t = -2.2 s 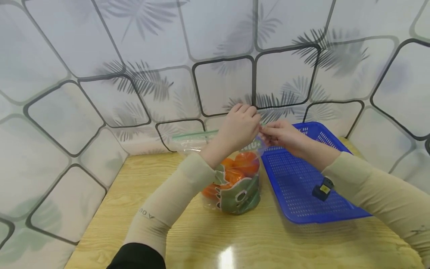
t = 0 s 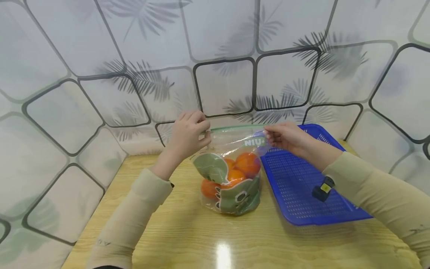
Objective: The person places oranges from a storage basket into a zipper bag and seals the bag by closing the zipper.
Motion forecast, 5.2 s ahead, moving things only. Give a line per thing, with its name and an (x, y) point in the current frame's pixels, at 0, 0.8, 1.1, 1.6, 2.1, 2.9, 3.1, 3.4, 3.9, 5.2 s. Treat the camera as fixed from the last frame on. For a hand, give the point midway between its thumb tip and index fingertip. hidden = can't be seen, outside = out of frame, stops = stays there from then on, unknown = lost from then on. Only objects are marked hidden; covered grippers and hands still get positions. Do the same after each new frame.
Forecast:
clear zipper bag of oranges with green dinosaur print: (230, 172) (233, 171) (233, 171) (232, 170) (231, 170) (231, 170) (230, 179) (229, 188) (228, 187) hidden
left hand: (206, 130) (185, 132) (183, 134) (186, 134) (198, 147) (204, 153) (202, 159) (201, 163) (201, 166) unknown
right hand: (264, 131) (269, 130) (269, 129) (259, 143) (258, 155) (253, 149) (251, 155) (250, 160) (257, 165) unknown

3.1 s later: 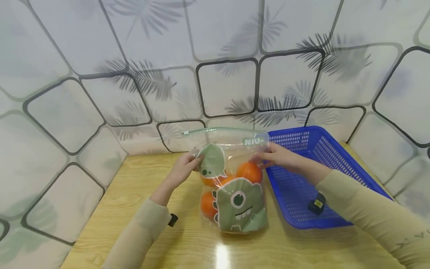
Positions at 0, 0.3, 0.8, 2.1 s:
right hand: (254, 156) (252, 161) (259, 166) unknown

